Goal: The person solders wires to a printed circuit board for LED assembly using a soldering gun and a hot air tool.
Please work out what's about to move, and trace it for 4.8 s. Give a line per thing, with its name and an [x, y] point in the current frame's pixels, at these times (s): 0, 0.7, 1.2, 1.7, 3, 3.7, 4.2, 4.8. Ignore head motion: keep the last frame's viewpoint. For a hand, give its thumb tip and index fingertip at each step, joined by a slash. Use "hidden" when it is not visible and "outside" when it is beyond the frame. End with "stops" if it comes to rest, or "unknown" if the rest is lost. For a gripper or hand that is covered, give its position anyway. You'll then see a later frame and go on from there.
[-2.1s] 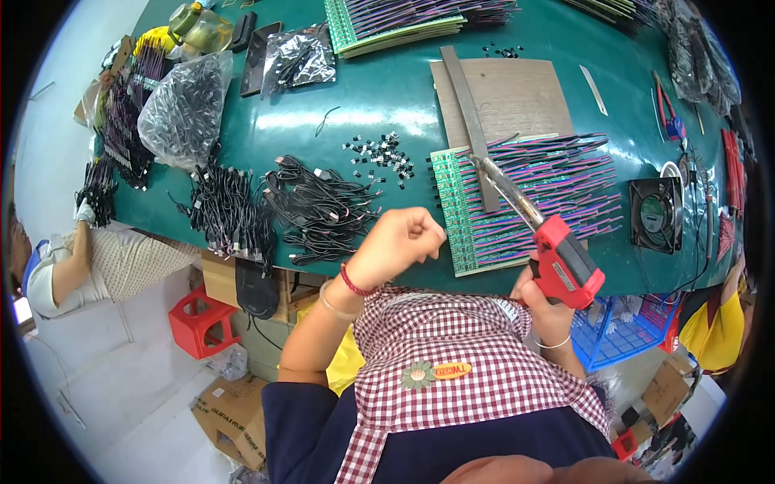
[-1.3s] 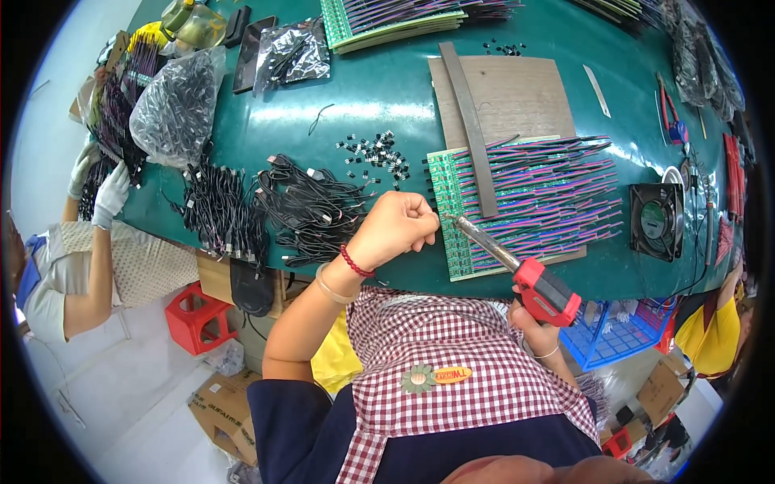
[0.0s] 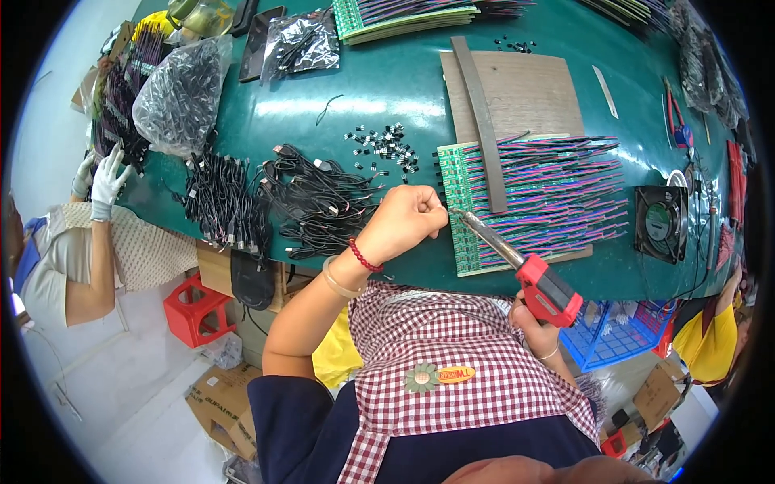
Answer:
red soldering gun: [541, 284] [548, 289] [547, 292] [556, 289] [554, 262] [621, 241] [595, 230] [618, 233]
right hand: [512, 310]/[516, 301] [518, 313]/[525, 289] [516, 318]/[521, 299] [521, 315]/[527, 287] [490, 293]/[517, 246] [567, 275]/[589, 232] [548, 270]/[565, 229] [572, 270]/[587, 229]

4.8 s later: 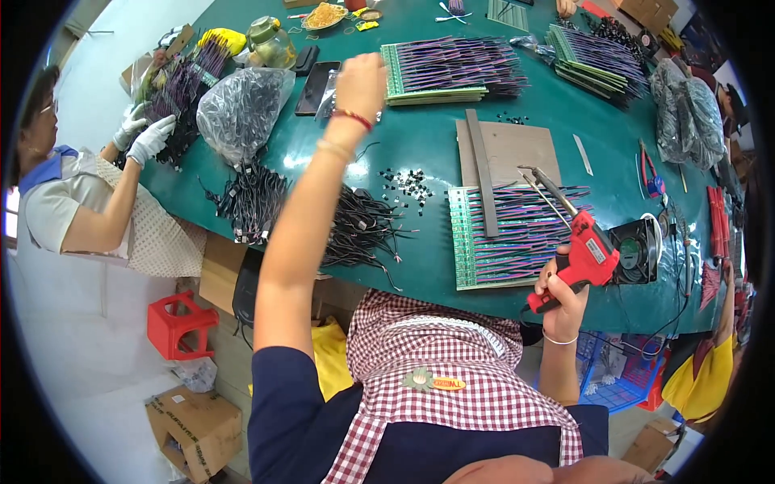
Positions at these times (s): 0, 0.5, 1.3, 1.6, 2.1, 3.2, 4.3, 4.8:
red soldering gun: [587, 247] [571, 248] [497, 274] [513, 270] [550, 295] [534, 314] stops
small black electronic component: hidden hidden [480, 295] [479, 297] [449, 251] stops
left hand: [387, 69]/[383, 66] [364, 204]/[377, 199] [474, 300]/[474, 292] [473, 303]/[471, 297] [444, 253]/[443, 257] stops
right hand: [552, 278]/[563, 249] [537, 281]/[546, 251] [483, 305]/[489, 282] [482, 302]/[485, 289] [527, 319]/[527, 294] [509, 336]/[513, 318] [509, 336]/[512, 321] [510, 338]/[510, 328]

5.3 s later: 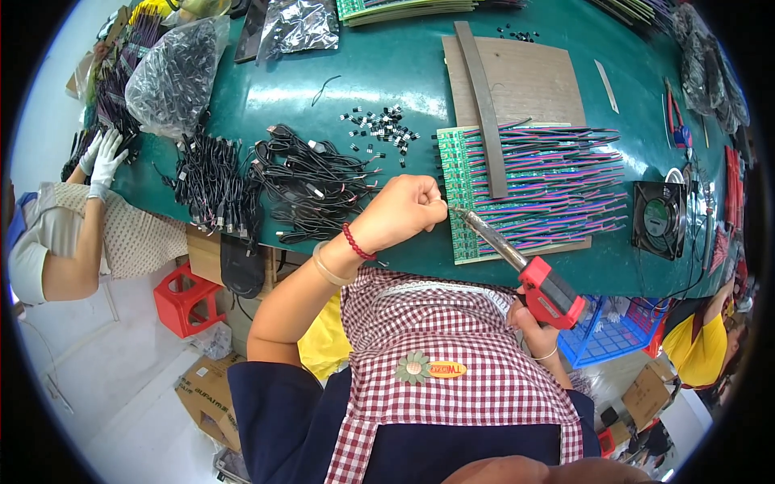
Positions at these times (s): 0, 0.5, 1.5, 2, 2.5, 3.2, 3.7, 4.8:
red soldering gun: [546, 287] [555, 289] [681, 280] [567, 281] [551, 280] [572, 283] [589, 280] [537, 253]
small black electronic component: [448, 207] [447, 207] [423, 212] [446, 207] [449, 205] hidden hidden hidden
left hand: [443, 208]/[434, 212] [442, 207]/[433, 212] [425, 207]/[416, 211] [441, 206]/[432, 211] [443, 209]/[435, 212] [442, 210]/[434, 214] [405, 166]/[393, 160] [470, 287]/[467, 281]
right hand: [513, 313]/[517, 294] [521, 312]/[529, 286] [670, 271]/[673, 264] [549, 309]/[542, 282] [525, 307]/[524, 285] [546, 307]/[540, 282] [561, 304]/[556, 275] [492, 288]/[503, 262]

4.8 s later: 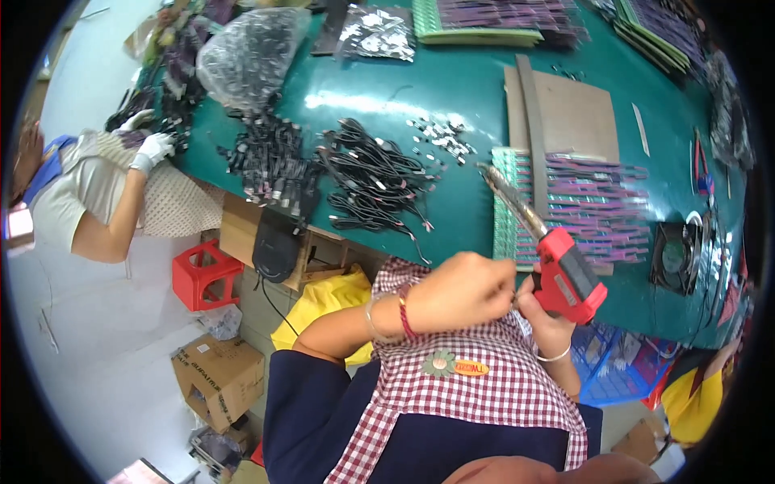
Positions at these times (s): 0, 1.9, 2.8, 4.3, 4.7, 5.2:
red soldering gun: [564, 269] [564, 313] [572, 314] [571, 277] [561, 292] [565, 275]
small black electronic component: [515, 294] [487, 228] stops
left hand: [503, 292]/[501, 287] [483, 228]/[476, 233] [482, 230]/[475, 236] [518, 297]/[516, 289] [510, 299]/[508, 293] [503, 305]/[506, 292]
right hand: [520, 298]/[533, 274] [534, 333]/[538, 322] [540, 332]/[549, 311] [515, 308]/[536, 268] [515, 303]/[521, 297] [518, 302]/[537, 266]

